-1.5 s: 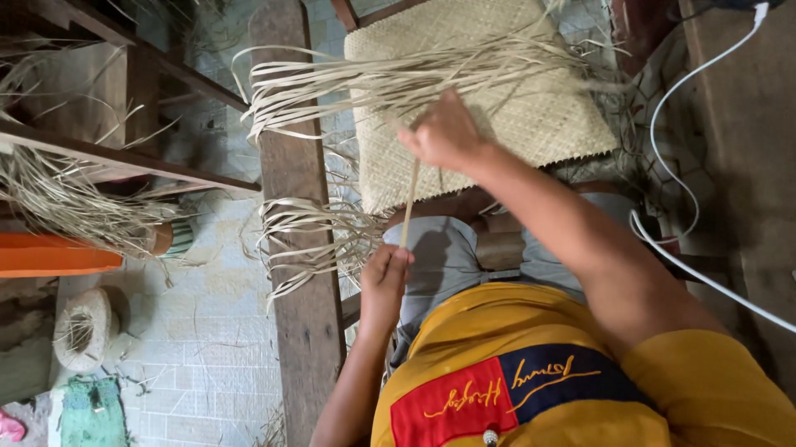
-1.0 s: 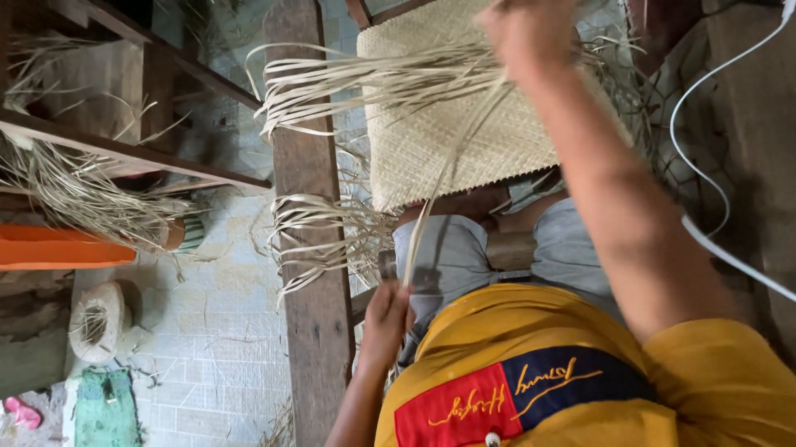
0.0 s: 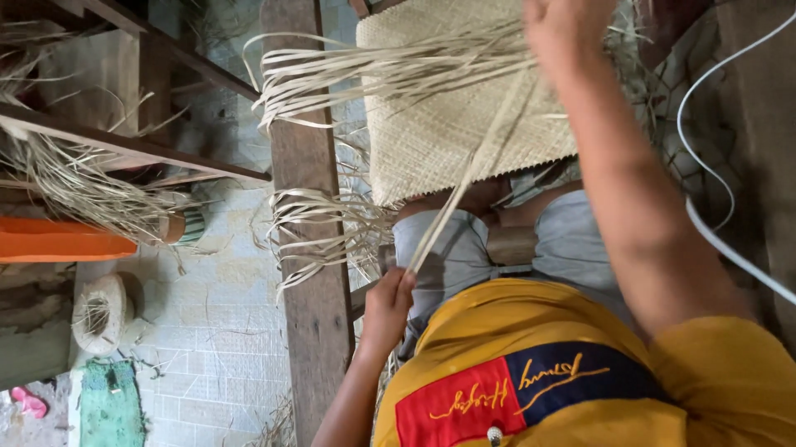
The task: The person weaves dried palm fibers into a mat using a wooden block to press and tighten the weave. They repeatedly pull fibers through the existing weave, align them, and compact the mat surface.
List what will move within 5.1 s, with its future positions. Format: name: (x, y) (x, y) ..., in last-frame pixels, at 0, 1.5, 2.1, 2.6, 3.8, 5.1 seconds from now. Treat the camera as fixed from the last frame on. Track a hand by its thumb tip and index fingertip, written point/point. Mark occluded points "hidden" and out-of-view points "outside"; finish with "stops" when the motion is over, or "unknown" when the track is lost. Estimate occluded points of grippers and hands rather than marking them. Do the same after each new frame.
flat wooden block: hidden (438, 201) (448, 153) (444, 142) (400, 216) (508, 72)
long folded palm fiber strips: (466, 178) (426, 235) (429, 216) (365, 208) (393, 242) (431, 210)
left hand: (410, 276)/(410, 291) (425, 259)/(424, 265) (415, 273)/(417, 285) (352, 233)/(334, 210) (395, 261)/(397, 277) (395, 275)/(394, 283)
right hand: (519, 15)/outside (414, 208)/(438, 209) (415, 139)/(453, 179) (425, 129)/(447, 147) (392, 206)/(410, 216) (504, 38)/(504, 77)

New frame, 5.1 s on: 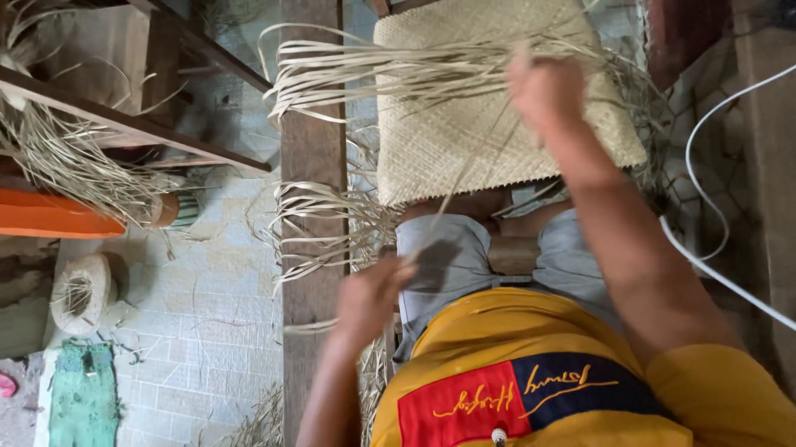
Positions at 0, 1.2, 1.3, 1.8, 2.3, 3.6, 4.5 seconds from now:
flat wooden block: (527, 81) (428, 198) (418, 198) (417, 210) (504, 79) (563, 39) (481, 139)
long folded palm fiber strips: (442, 211) (360, 228) (361, 254) (388, 218) (416, 205) (411, 229) (408, 216)
left hand: (403, 273)/(401, 281) (399, 218)/(396, 171) (390, 230)/(387, 184) (398, 231)/(393, 249) (361, 279)/(361, 294) (371, 289)/(373, 300) (367, 285)/(369, 289)
right hand: (526, 46)/(522, 85) (419, 192)/(436, 191) (414, 200)/(432, 192) (390, 210)/(419, 208) (484, 72)/(506, 97) outside/(557, 56) (459, 123)/(479, 151)

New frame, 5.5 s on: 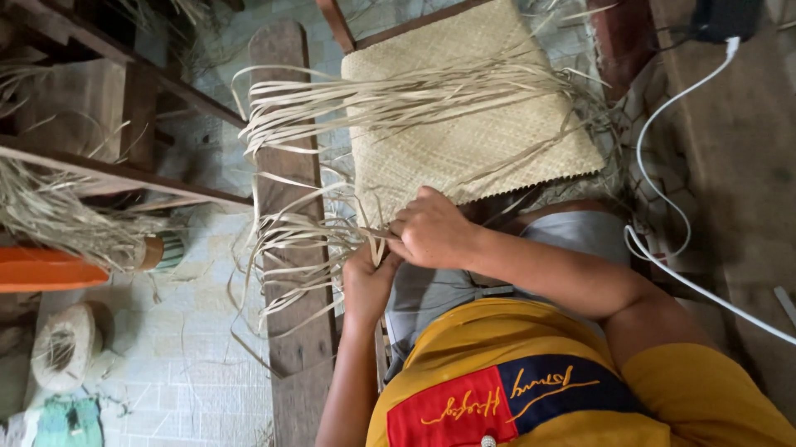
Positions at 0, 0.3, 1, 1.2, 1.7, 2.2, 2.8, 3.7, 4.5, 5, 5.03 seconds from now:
flat wooden block: (393, 237) (424, 176) (426, 176) (400, 245) (492, 86) (397, 235) (454, 144) (531, 45) (426, 179) (495, 87) (499, 78)
long folded palm fiber strips: (374, 246) (398, 236) (389, 231) (372, 250) (414, 235) (380, 261) (377, 243) (409, 194) (402, 216) (409, 233) (407, 234)
left hand: (401, 251)/(399, 251) (392, 265)/(392, 286) (383, 253)/(384, 261) (388, 247)/(392, 256) (386, 299)/(384, 303) (406, 268)/(400, 278) (359, 270)/(351, 257) (407, 226)/(409, 230) (420, 214)/(419, 218) (385, 264)/(383, 281) (381, 267)/(378, 286)
right hand: (388, 241)/(406, 238) (405, 184)/(425, 191) (406, 166)/(410, 176) (380, 246)/(386, 238) (479, 66)/(492, 105) (391, 250)/(415, 249) (438, 144)/(460, 150) (544, 7)/(528, 34) (417, 201)/(435, 207) (489, 94)/(503, 116) (497, 88)/(509, 113)

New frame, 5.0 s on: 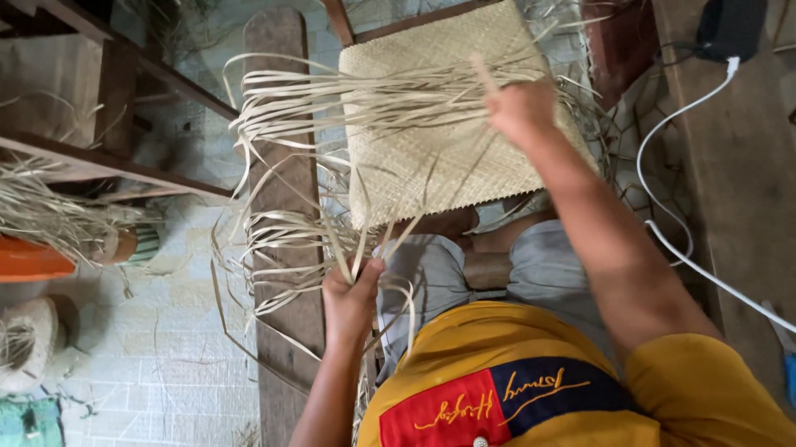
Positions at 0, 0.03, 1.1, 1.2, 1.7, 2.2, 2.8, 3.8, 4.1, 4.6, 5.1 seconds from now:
flat wooden block: (494, 89) (498, 81) (453, 134) (476, 91) (501, 78) (381, 222) (491, 52) (494, 76) (496, 96) (399, 221) (443, 118)
long folded palm fiber strips: (404, 232) (402, 234) (400, 232) (394, 241) (381, 262) (376, 256) (394, 248) (390, 257) (380, 261) (374, 247) (345, 266)
left hand: (380, 263)/(378, 280) (376, 267)/(373, 286) (383, 254)/(393, 261) (371, 272)/(381, 279) (367, 281)/(364, 281) (394, 257)/(392, 264) (357, 303)/(360, 303) (366, 298)/(369, 302) (374, 285)/(369, 286) (389, 261)/(381, 266) (274, 354)/(270, 341)
right hand: (488, 96)/(500, 119) (496, 91)/(507, 116) (425, 133)/(442, 133) (446, 94)/(471, 87) (479, 78)/(483, 95) (377, 225)/(400, 221) (493, 67)/(497, 85) (487, 66)/(487, 89) (462, 103)/(466, 121) (384, 238)/(418, 240) (437, 133)/(452, 147)

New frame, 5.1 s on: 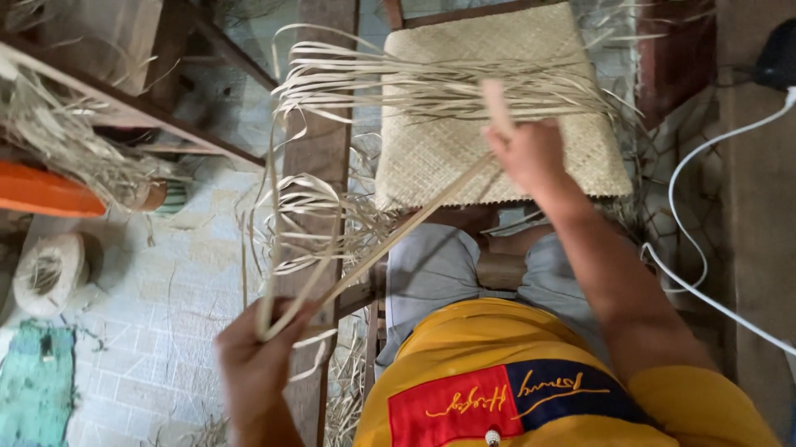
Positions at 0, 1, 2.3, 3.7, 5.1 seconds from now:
flat wooden block: (500, 115) (485, 204) (547, 172) (496, 180) (461, 206)
long folded palm fiber strips: (379, 248) outside (479, 67) stops
short palm fiber strip: hidden hidden (501, 183) (465, 249) (464, 262)
left hand: (304, 321)/(302, 308) outside (477, 182)/(494, 178) (457, 207)/(453, 231) (449, 205)/(450, 224)
right hand: (491, 130)/(504, 147) (475, 222)/(488, 237) (513, 171)/(511, 180) (458, 210)/(460, 219) (460, 204)/(461, 204)

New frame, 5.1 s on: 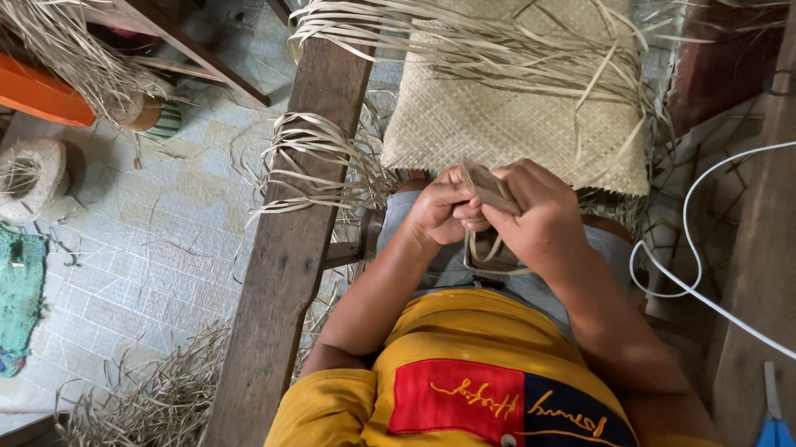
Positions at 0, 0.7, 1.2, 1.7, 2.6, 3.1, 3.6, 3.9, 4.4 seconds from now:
flat wooden block: (490, 190) (521, 171) (515, 174) (520, 169) (533, 156) (492, 178) (534, 162) (538, 169) (531, 183)
short palm fiber strip: (479, 248) (480, 232) (479, 240) (478, 235) (481, 206) (479, 197) (490, 204) (491, 206) (492, 218)
left hand: (474, 186)/(470, 207) (475, 192)/(467, 211) (470, 191)/(462, 215) (470, 191)/(461, 212) (483, 175)/(476, 164) (475, 184)/(479, 186) (477, 191)/(477, 188) (483, 191)/(477, 188) (478, 184)/(466, 161)
right hand: (490, 187)/(491, 188) (491, 189)/(483, 178) (484, 190)/(482, 194) (485, 190)/(483, 194) (505, 172)/(498, 162) (490, 179)/(491, 182) (491, 190)/(484, 190) (504, 192)/(500, 185) (491, 190)/(489, 180)

